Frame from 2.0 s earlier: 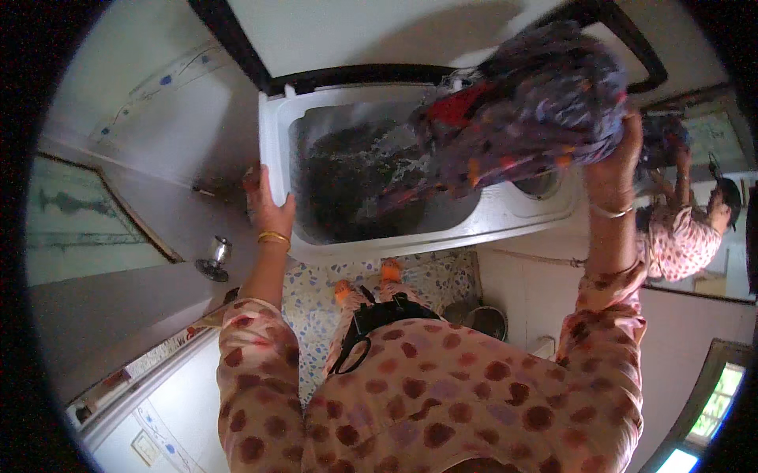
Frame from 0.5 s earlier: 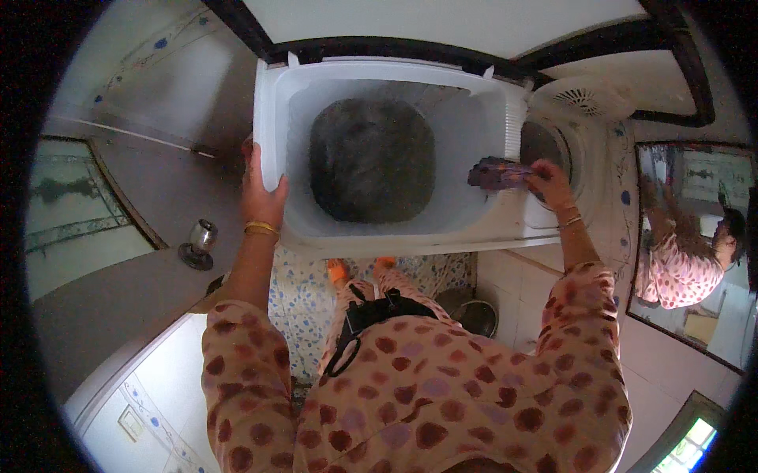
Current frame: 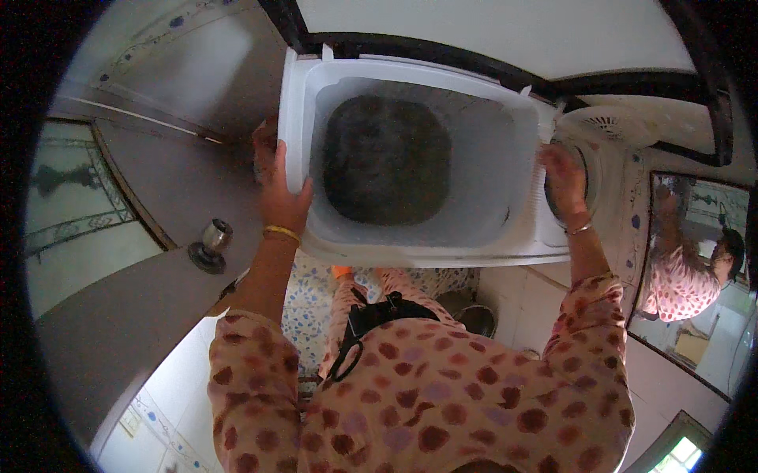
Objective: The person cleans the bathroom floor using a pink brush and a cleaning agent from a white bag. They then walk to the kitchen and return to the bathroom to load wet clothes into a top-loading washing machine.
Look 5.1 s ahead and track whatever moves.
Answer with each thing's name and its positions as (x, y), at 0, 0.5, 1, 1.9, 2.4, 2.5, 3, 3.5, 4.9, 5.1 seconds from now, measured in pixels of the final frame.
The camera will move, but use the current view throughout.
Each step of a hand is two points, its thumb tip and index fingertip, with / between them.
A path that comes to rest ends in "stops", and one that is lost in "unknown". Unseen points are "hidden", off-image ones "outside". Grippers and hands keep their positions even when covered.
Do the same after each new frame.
grey garment: hidden hidden hidden (591, 150) (568, 169) (545, 172) (524, 173) (560, 165) hidden hidden
small dark blue cloth: hidden hidden hidden hidden hidden hidden (367, 149) (367, 149) (386, 181) (393, 217)
left hand: (309, 179)/(284, 141) (314, 181)/(290, 143) (311, 190)/(284, 152) (311, 174)/(286, 137) (304, 175)/(279, 140) (309, 173)/(285, 137) (302, 173)/(278, 139) (303, 176)/(278, 142) (329, 197)/(303, 154) (327, 192)/(303, 150)
right hand: (546, 167)/(547, 153) (400, 152)/(392, 126) (373, 195)/(371, 184) (703, 156)/(695, 141) (650, 181)/(650, 168) (617, 189)/(613, 175) (532, 195)/(537, 154) (568, 180)/(574, 166) (378, 208)/(374, 195) (398, 218)/(396, 213)

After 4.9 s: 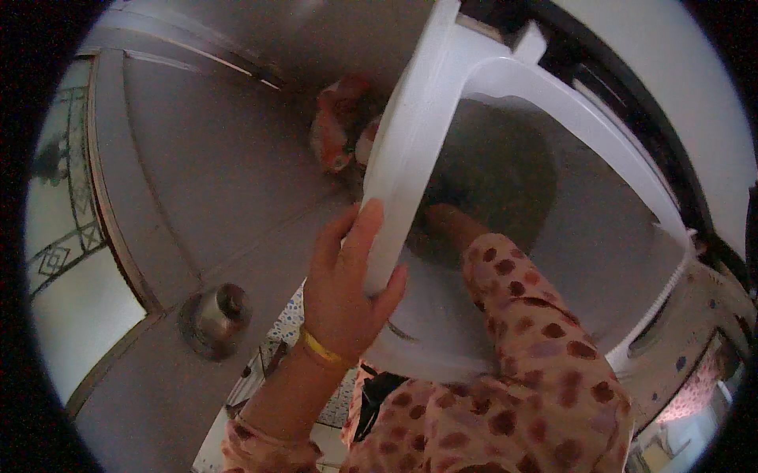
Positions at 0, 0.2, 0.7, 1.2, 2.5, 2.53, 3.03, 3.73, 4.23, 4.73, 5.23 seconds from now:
small dark blue cloth: (443, 195) (443, 245) (583, 257) (677, 282) hidden hidden hidden hidden hidden hidden hidden
spin dryer lid with blue flower print: hidden hidden hidden hidden hidden hidden hidden (682, 301) (643, 257) stops
left hand: (393, 272)/(365, 202) (391, 262)/(366, 194) (366, 192)/(341, 136) (361, 183)/(337, 131) (355, 189)/(326, 142) (353, 191)/(325, 146) (349, 200)/(321, 157) (352, 194)/(326, 154) (372, 218)/(330, 171) (342, 191)/(309, 154) (343, 200)/(319, 160)
right hand: (425, 224)/(424, 206) (447, 246)/(446, 236) (610, 242)/(602, 231) (683, 277)/(681, 271) (715, 328)/(734, 324) unknown

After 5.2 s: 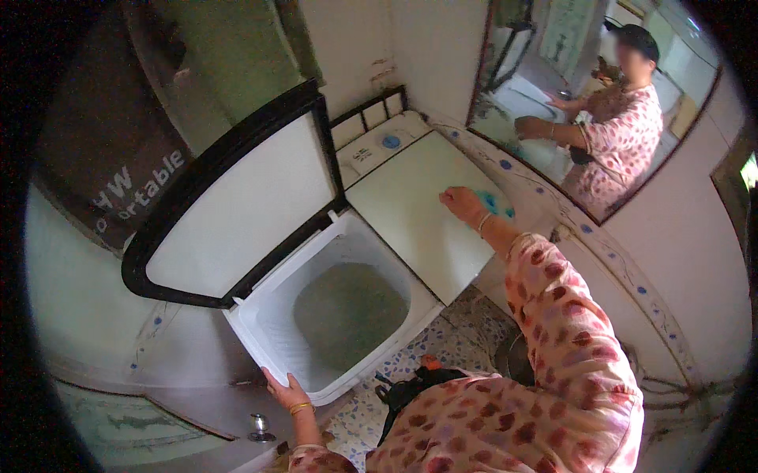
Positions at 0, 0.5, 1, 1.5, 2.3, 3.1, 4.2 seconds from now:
blue timer knob: (391, 142) (402, 147) (403, 147) (398, 155) stops
left hand: (290, 376)/(264, 367) (290, 385)/(264, 376) (292, 386)/(268, 380) (290, 380)/(264, 373) (289, 368)/(274, 358) (281, 367)/(267, 356) (437, 369)/(440, 356)
right hand: (443, 195)/(449, 198) (410, 150)/(407, 147) (414, 146)/(414, 139) (449, 200)/(445, 198) (504, 444)/(502, 445) outside outside

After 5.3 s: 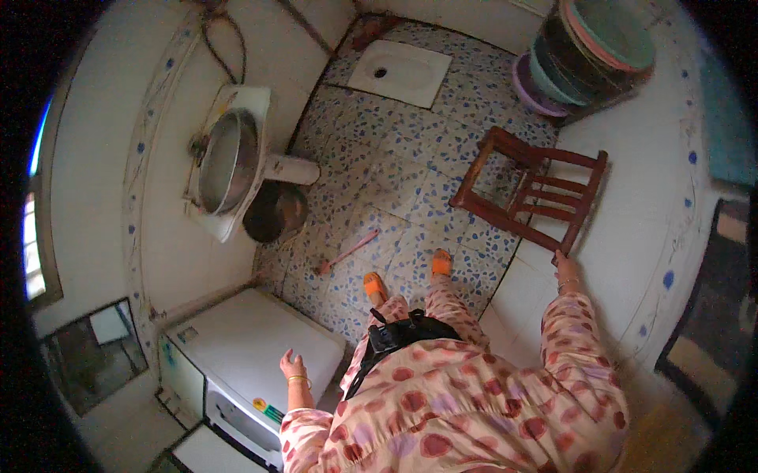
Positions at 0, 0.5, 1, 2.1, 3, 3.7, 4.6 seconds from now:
spin dryer lid with blue flower print: (181, 376) (181, 376) (181, 376) (181, 376) (170, 399) (162, 435) (162, 435)
round white slotted spinner cover: hidden hidden hidden hidden hidden (177, 390) (169, 415)
wooden chair: (527, 189) (513, 185) (531, 232) hidden hidden hidden hidden
left hand: (298, 356)/(291, 350) (297, 351)/(291, 343) (305, 331)/(298, 323) (279, 410)/(270, 417) (282, 410)/(278, 417) (280, 411)/(276, 418) (288, 409)/(283, 416)
right hand: (557, 254)/(562, 257) (526, 241)/(528, 245) (570, 304)/(575, 303) (222, 319)/(228, 316) (154, 368)/(160, 367) (182, 364)/(182, 363) (160, 392)/(161, 392)

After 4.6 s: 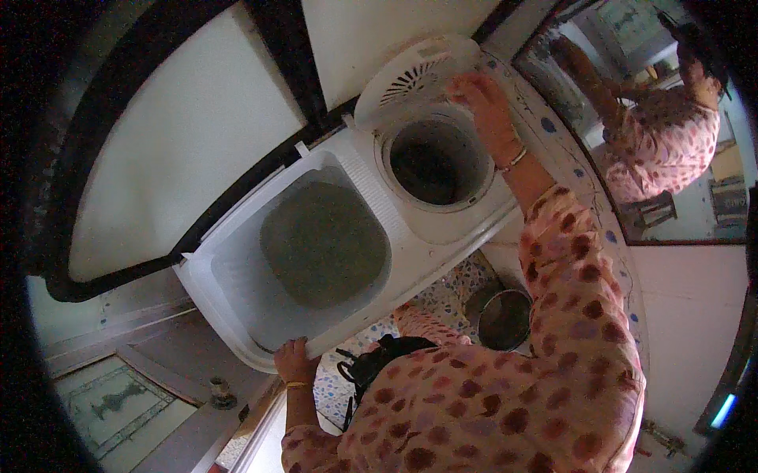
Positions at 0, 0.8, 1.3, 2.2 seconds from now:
right hand: (466, 86)/(460, 81) (401, 166)/(395, 157) (434, 166)/(426, 157) (522, 104)/(517, 94)

